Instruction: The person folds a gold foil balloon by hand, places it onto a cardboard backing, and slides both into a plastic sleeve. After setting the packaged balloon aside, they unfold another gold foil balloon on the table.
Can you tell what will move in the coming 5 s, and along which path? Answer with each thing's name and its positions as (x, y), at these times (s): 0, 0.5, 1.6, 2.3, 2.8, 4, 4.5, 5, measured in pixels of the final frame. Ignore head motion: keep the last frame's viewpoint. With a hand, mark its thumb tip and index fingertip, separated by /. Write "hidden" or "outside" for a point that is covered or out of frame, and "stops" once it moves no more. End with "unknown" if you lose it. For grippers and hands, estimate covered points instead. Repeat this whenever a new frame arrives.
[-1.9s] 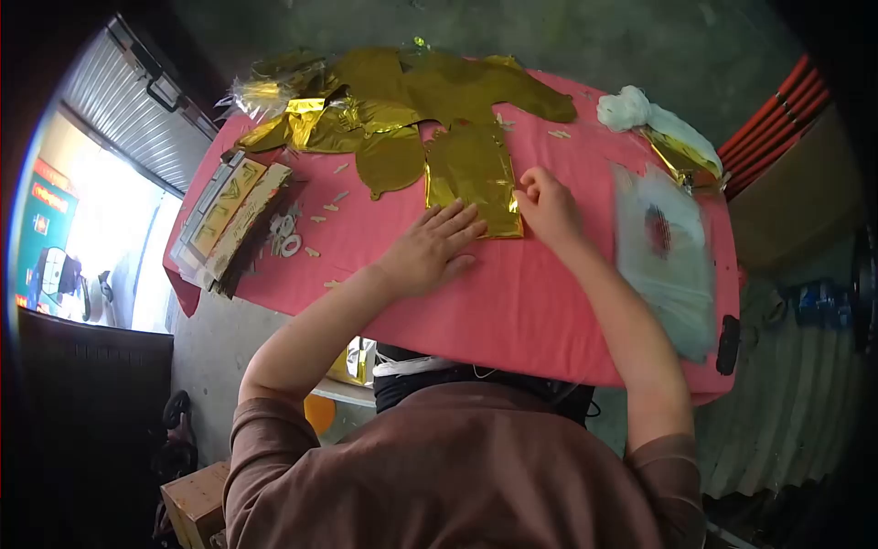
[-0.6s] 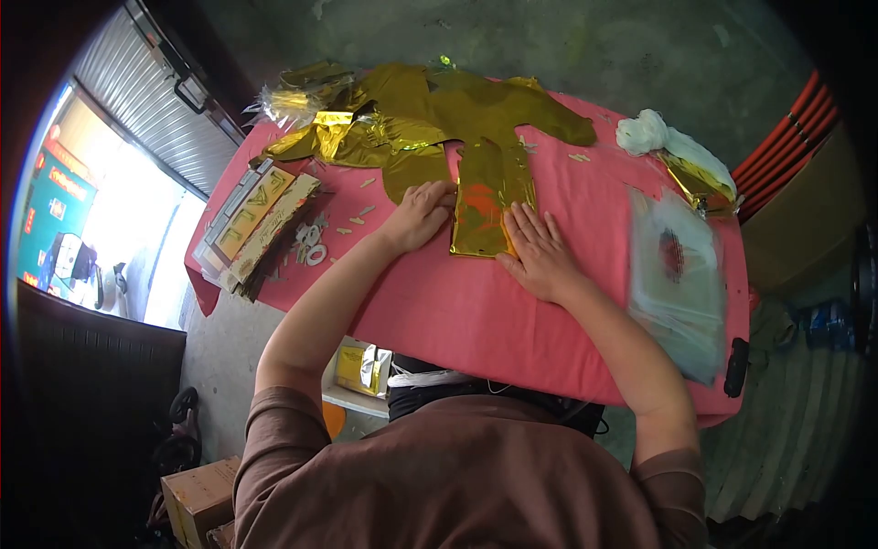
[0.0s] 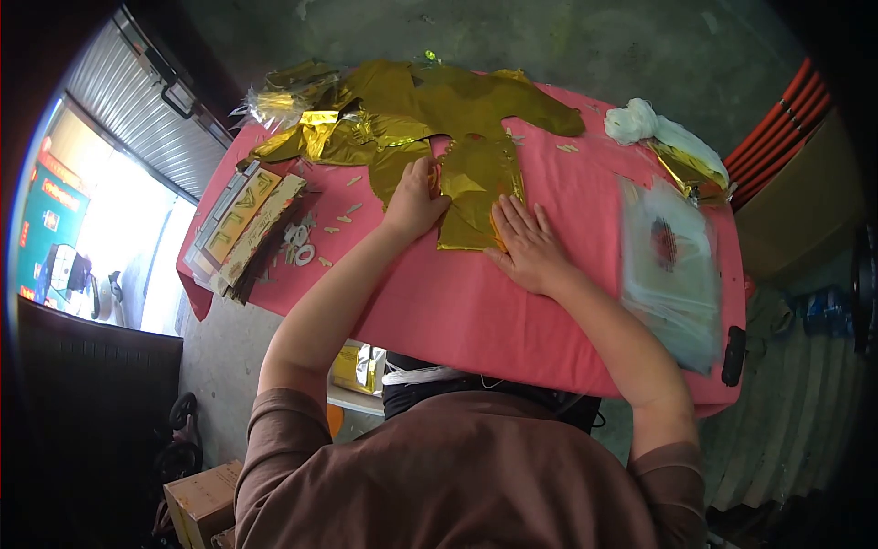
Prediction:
folded gold foil balloon: (479, 192) (480, 192) (485, 191) (490, 242) (489, 282) (489, 252) (490, 254) (488, 271)
left hand: (444, 195)/(432, 163) (451, 191)/(439, 166) (454, 194)/(432, 160) (458, 234)/(449, 238) (444, 250)/(451, 238) (455, 244)/(446, 238) (458, 243)/(451, 240) (454, 257)/(452, 244)

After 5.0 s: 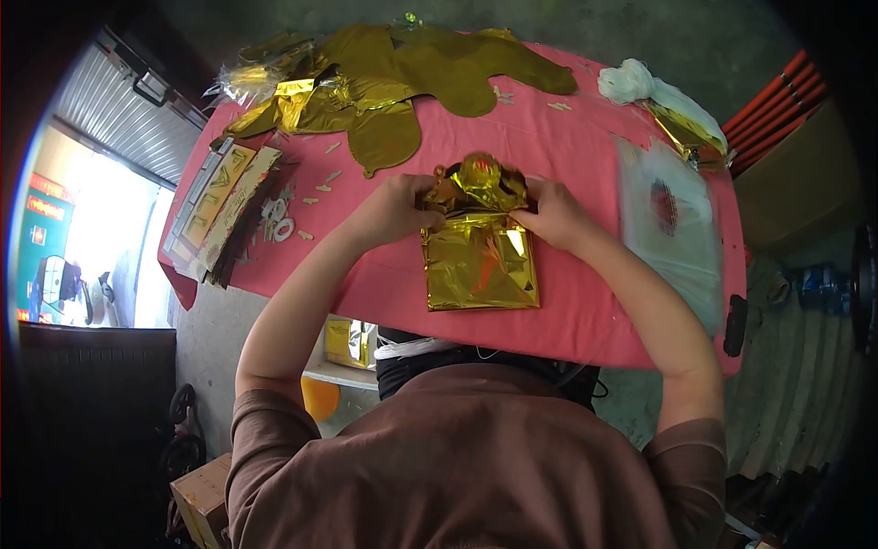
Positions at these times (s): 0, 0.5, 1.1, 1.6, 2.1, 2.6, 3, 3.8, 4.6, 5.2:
folded gold foil balloon: (479, 233) (484, 267) (485, 266) (475, 269) (473, 268) (473, 269) (472, 268) (480, 265) (477, 238) (476, 237)
left hand: (441, 220)/(438, 207) (435, 264)/(449, 243) (458, 303)/(468, 279) (458, 304)/(464, 282) (407, 222)/(414, 216) (413, 229)/(426, 221) (414, 237)/(429, 224) (415, 236)/(426, 224) (431, 222)/(407, 227) (450, 318)/(451, 305)
right hand: (512, 212)/(509, 197) (513, 238)/(517, 237) (553, 222)/(552, 213) (477, 280)/(473, 233) (476, 285)/(470, 231) unknown

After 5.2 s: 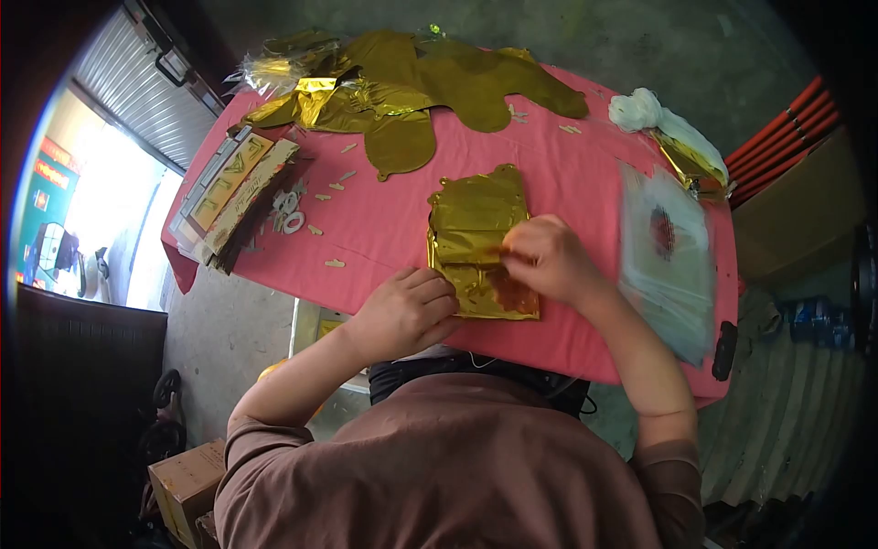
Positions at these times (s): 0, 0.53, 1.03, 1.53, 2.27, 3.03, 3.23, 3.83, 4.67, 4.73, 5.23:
left hand: (450, 322)/(452, 309) (446, 327)/(453, 312) (428, 271)/(434, 259) (422, 231)/(430, 251) (439, 236)/(450, 246) (440, 248)/(433, 263) (442, 247)/(440, 258) (437, 244)/(432, 230) (442, 242)/(436, 212) (441, 238)/(430, 203) (436, 243)/(432, 241)
right hand: (512, 257)/(514, 250) (521, 218)/(527, 210) (510, 233)/(513, 234) (525, 231)/(520, 221) (525, 234)/(518, 221) (521, 238)/(515, 229) (519, 238)/(516, 229) (516, 233)/(510, 230) (515, 237)/(510, 234) (517, 238)/(510, 234) (536, 226)/(522, 227)

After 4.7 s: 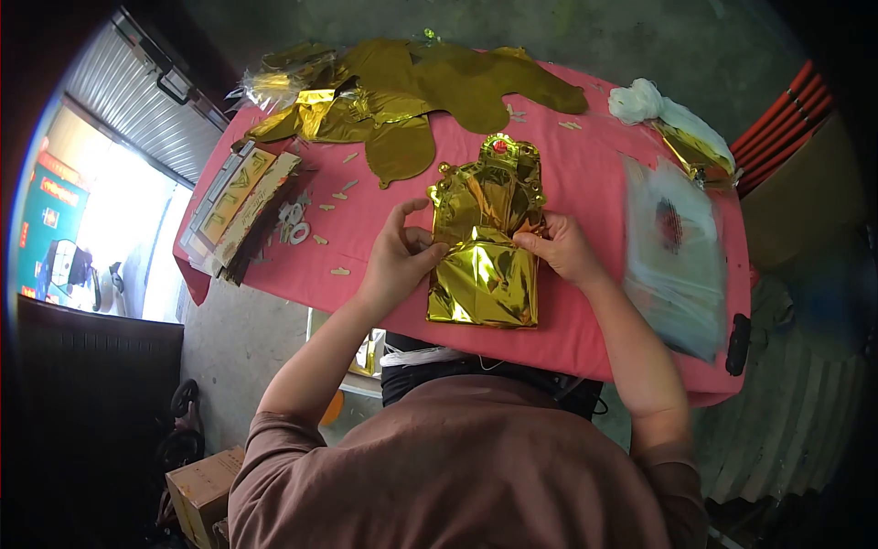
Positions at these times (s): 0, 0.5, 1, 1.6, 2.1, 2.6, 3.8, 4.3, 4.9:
folded gold foil balloon: (486, 236) (487, 233) (485, 235) (487, 243) (487, 243) (489, 243) (489, 251) (489, 252) (492, 292)
left hand: (441, 242)/(430, 208) (437, 247)/(434, 246) (435, 249)/(428, 247) (445, 248)/(440, 252) (450, 249)/(444, 250) (445, 247)/(450, 240) (442, 241)/(436, 240) (445, 236)/(435, 237) (433, 263)/(444, 251)
right hand: (518, 238)/(512, 234) (536, 225)/(523, 227) (534, 226)/(521, 233) (532, 220)/(531, 235) (530, 217)/(523, 232) (526, 224)/(528, 233) (519, 233)/(522, 237) (520, 233)/(525, 237) (536, 262)/(537, 257)

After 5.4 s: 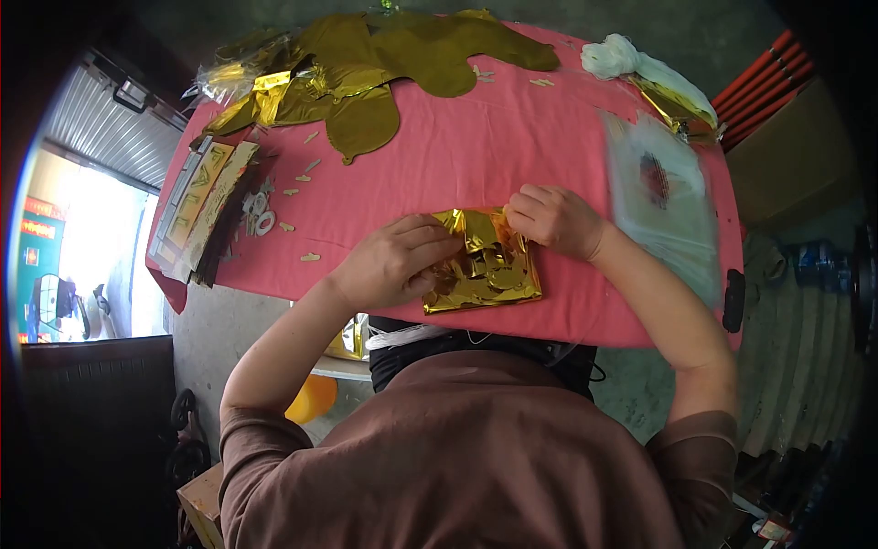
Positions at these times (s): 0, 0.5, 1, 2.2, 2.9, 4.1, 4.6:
left hand: (425, 270)/(456, 245) (425, 276)/(456, 260) (428, 282)/(444, 262) (408, 240)/(420, 227) (417, 245)/(416, 234) (407, 257)/(426, 240) (399, 239)/(406, 221)
right hand: (524, 223)/(519, 217) (532, 196)/(517, 187) (469, 259)/(454, 208) (459, 282)/(454, 209) (458, 282)/(455, 210) (458, 280)/(451, 211) (457, 283)/(442, 224)

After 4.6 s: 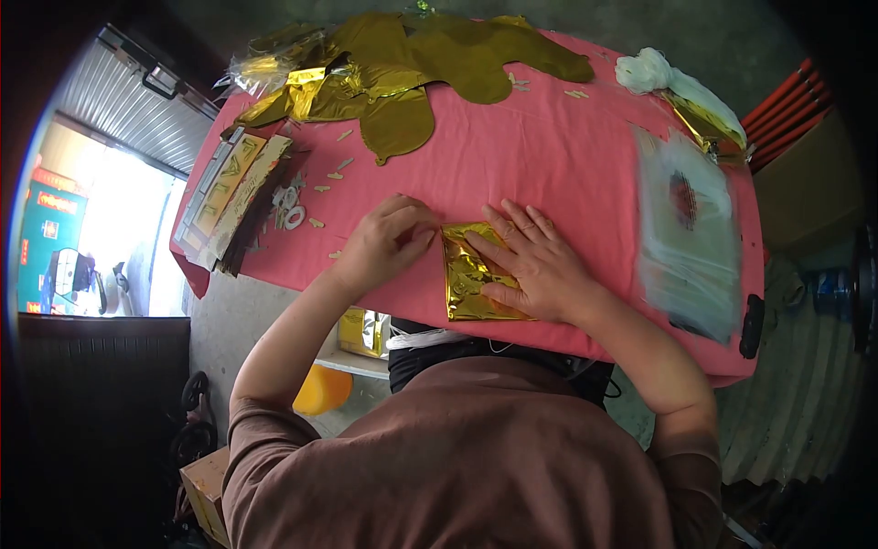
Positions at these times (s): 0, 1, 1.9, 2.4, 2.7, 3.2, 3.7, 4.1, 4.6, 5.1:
folded gold foil balloon: (495, 272) (496, 271) (504, 271) (492, 274) (496, 275) (497, 269) (497, 266) (506, 227) (506, 196) (507, 202)
left hand: (429, 243)/(437, 226) (460, 278)/(476, 248) (472, 304)/(478, 234) (453, 308)/(475, 233) (418, 318)/(454, 234) (474, 319)/(494, 288) (487, 302)/(488, 284) (449, 255)/(457, 240) (471, 216)/(477, 219) (474, 200)/(473, 215)
right hand: (484, 291)/(473, 231) (485, 289)/(491, 213) (527, 262)/(534, 206) (491, 289)/(497, 227) (488, 292)/(496, 228) (495, 284)/(502, 228) unknown

